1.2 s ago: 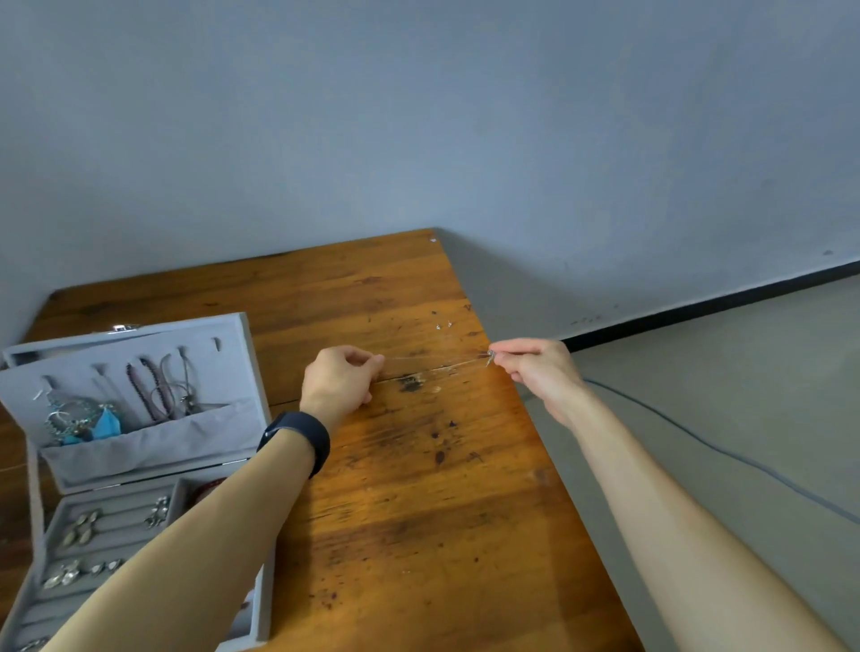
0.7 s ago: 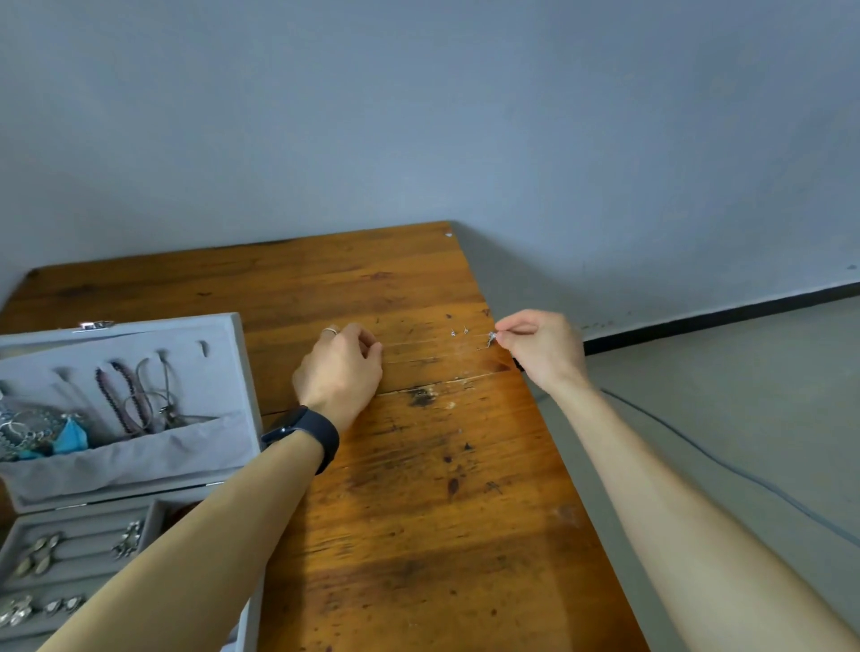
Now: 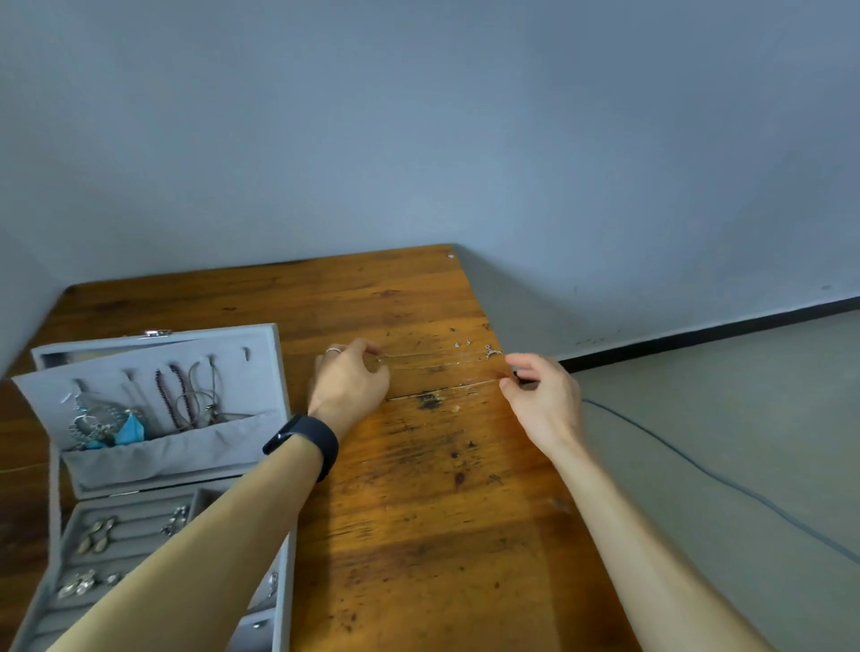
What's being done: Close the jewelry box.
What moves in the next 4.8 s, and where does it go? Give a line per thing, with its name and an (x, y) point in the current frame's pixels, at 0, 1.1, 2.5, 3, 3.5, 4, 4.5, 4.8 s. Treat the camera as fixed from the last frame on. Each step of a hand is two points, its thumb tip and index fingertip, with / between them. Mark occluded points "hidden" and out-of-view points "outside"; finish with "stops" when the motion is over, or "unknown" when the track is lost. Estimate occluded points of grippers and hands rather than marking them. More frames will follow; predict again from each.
thin silver chain bracelet: hidden outside outside (470, 494) (463, 391) (470, 390) stops
left hand: (385, 366)/(386, 351) outside outside (439, 490)/(443, 494) (433, 417)/(414, 374) stops
right hand: (505, 377)/(504, 357) outside outside (496, 475)/(493, 480) (483, 376)/(482, 380) (509, 374)/(509, 377) (520, 392)/(519, 378) (524, 399)/(537, 371)

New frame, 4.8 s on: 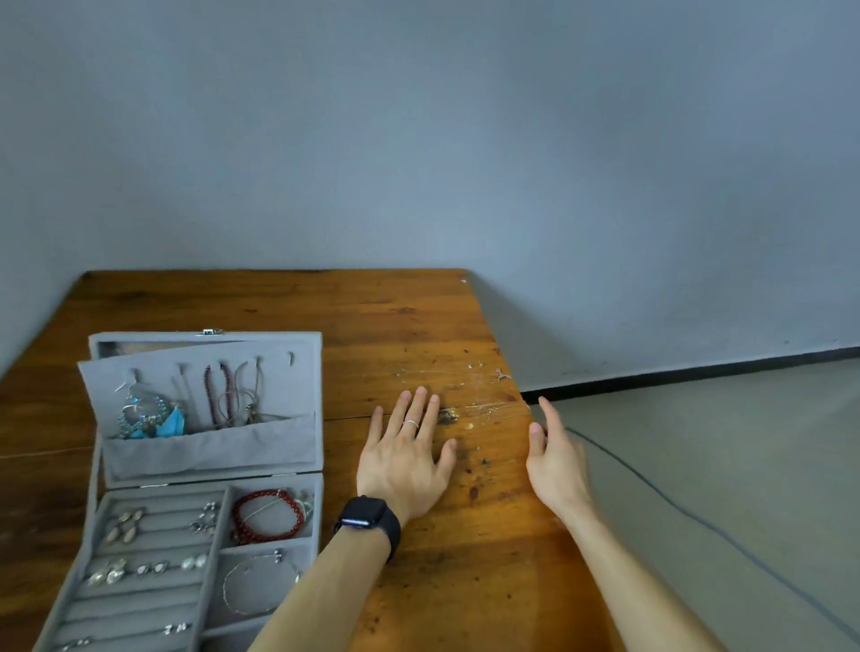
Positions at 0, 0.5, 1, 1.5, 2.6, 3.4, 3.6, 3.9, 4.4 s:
gray jewelry box: (204, 484) (204, 484) (204, 484) (204, 484) (164, 581) (190, 590) (190, 593) (190, 594) (180, 609)
left hand: (453, 433)/(435, 389) (443, 534)/(427, 475) outside/(127, 573) outside/(13, 608) outside outside/(49, 633) outside/(50, 634) outside/(56, 637) outside/(52, 620)
right hand: (533, 423)/(544, 397) (511, 541)/(514, 516) outside/(382, 624) (254, 450)/(324, 397) (168, 602)/(170, 575) outside outside outside outside

